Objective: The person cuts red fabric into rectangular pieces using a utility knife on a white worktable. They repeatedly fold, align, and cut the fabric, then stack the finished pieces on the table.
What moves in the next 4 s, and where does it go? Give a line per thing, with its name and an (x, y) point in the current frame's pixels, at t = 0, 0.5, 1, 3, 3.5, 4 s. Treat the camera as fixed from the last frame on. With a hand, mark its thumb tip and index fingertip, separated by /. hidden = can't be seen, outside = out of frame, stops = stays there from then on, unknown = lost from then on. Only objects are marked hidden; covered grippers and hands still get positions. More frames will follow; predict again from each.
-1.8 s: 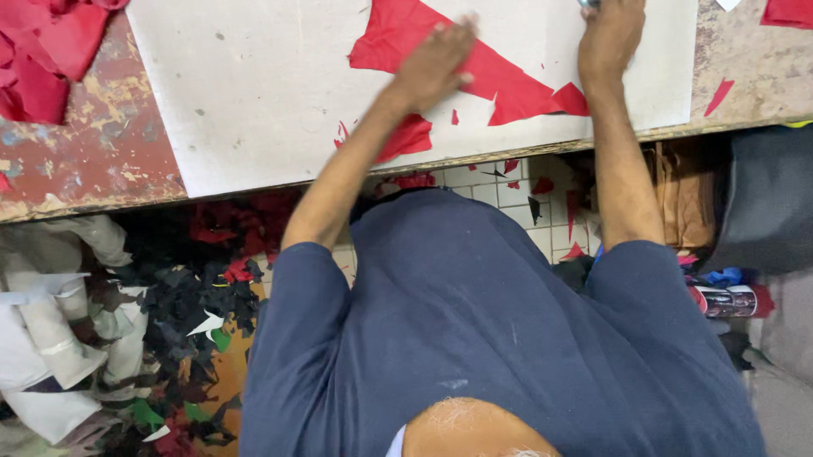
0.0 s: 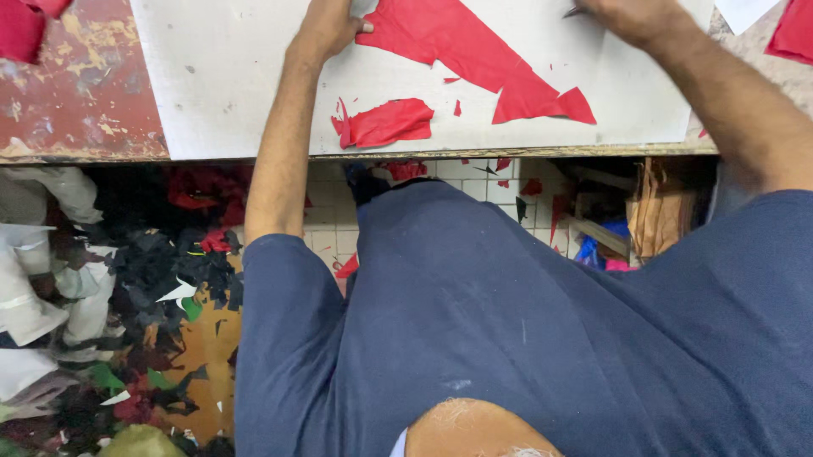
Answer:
large irregular red fabric piece: (460, 48) (442, 44) (443, 28) hidden hidden hidden
right hand: (554, 36)/(546, 27) (388, 19)/outside outside (742, 47)/(792, 5) (726, 7)/outside outside

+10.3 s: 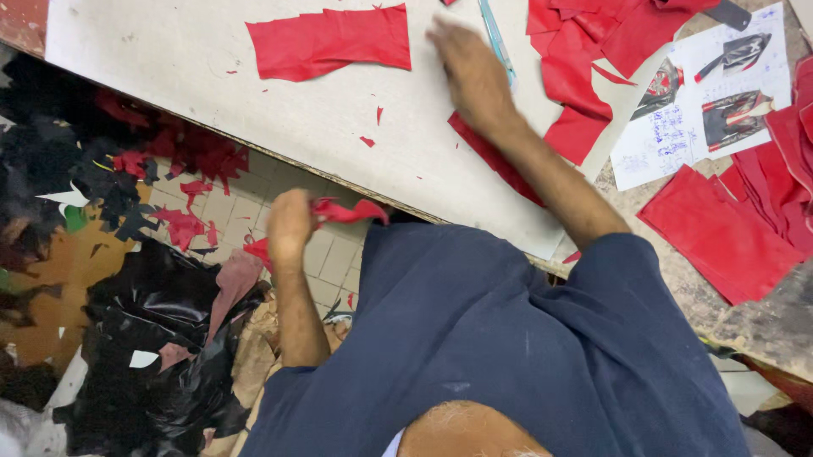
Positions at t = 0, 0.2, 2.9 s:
ragged red fabric scrap: (328, 213) (263, 247) hidden
left hand: (315, 208)/(313, 198) (248, 214)/(247, 212) (426, 15)/outside
right hand: (445, 66)/(429, 39) (415, 203)/(398, 184) outside

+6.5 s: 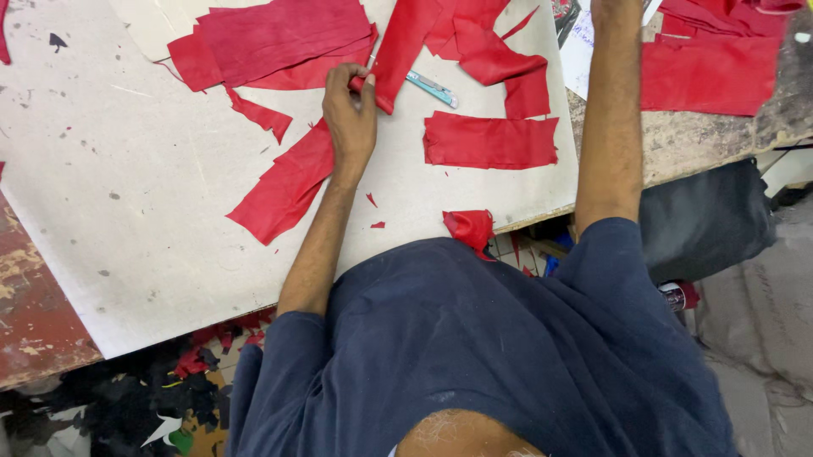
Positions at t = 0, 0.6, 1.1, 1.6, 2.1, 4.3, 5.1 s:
tapered red fabric strip: (401, 44) (373, 93) (342, 114) (340, 117) (298, 169) (309, 163) (322, 169)
curved red fabric panel: (495, 53) (495, 53) (495, 53) (497, 62) (435, 102) hidden hidden
left hand: (368, 74)/(364, 72) (349, 120)/(338, 97) (304, 144)/(295, 122) (297, 157)/(282, 132) (285, 208)/(227, 178) (257, 192)/(250, 179) (296, 184)/(260, 167)

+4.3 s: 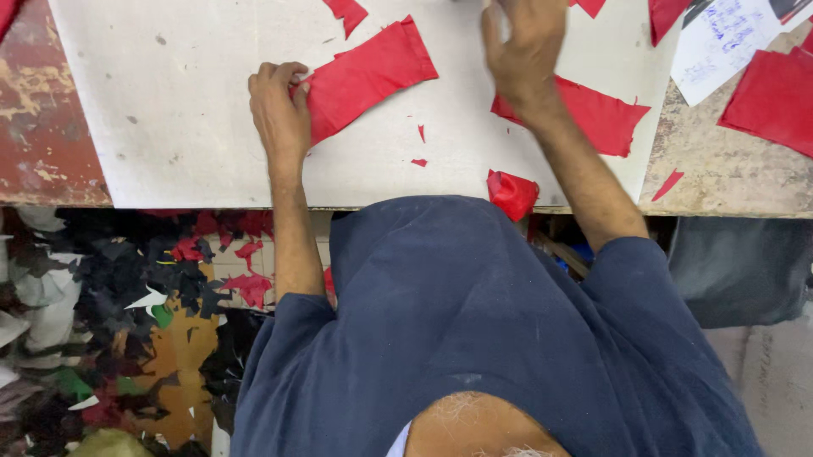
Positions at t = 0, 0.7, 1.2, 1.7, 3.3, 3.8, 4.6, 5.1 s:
tapered red fabric strip: (368, 74) (380, 85) (406, 79) (311, 178) (462, 137) (448, 159) (456, 172) (473, 172)
curved red fabric panel: hidden hidden hidden hidden (618, 23) (599, 52) (569, 98) (572, 105)
left hand: (306, 88)/(302, 71) (348, 93)/(318, 60) (383, 91)/(368, 80) (300, 166)/(297, 162) (436, 147)/(423, 129) (423, 165)/(413, 149) (427, 175)/(418, 158) (441, 164)/(435, 141)
right hand: (493, 9)/outside (427, 178)/(414, 168) (573, 35)/(585, 6) outside (600, 28)/(586, 10) unknown

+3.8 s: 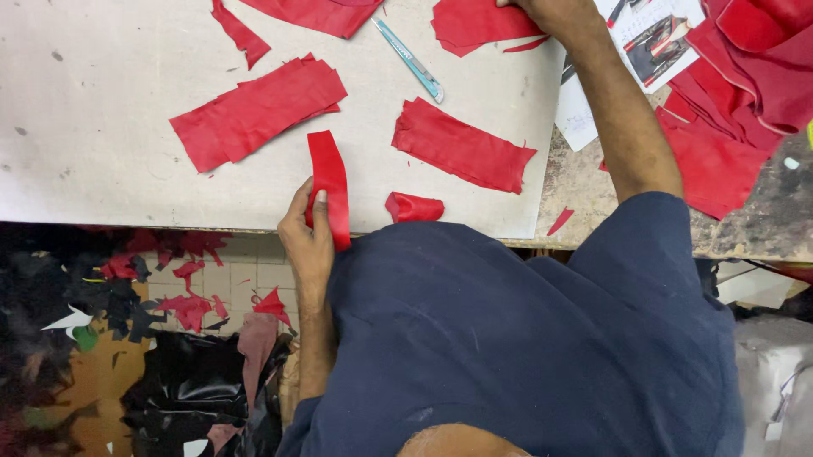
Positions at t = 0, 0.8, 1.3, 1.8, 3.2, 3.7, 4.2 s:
tapered red fabric strip: (330, 187) (332, 203) (354, 203) (437, 227) (518, 83) stops
curved red fabric panel: (482, 98) (456, 137) (468, 144) (468, 144) (468, 144) (467, 130) (469, 142)
left hand: (321, 191)/(316, 176) (323, 201)/(318, 185) (340, 192)/(338, 170) (437, 211)/(447, 185) (403, 130)/(385, 110) (420, 111)/(395, 103) (431, 100)/(415, 91)

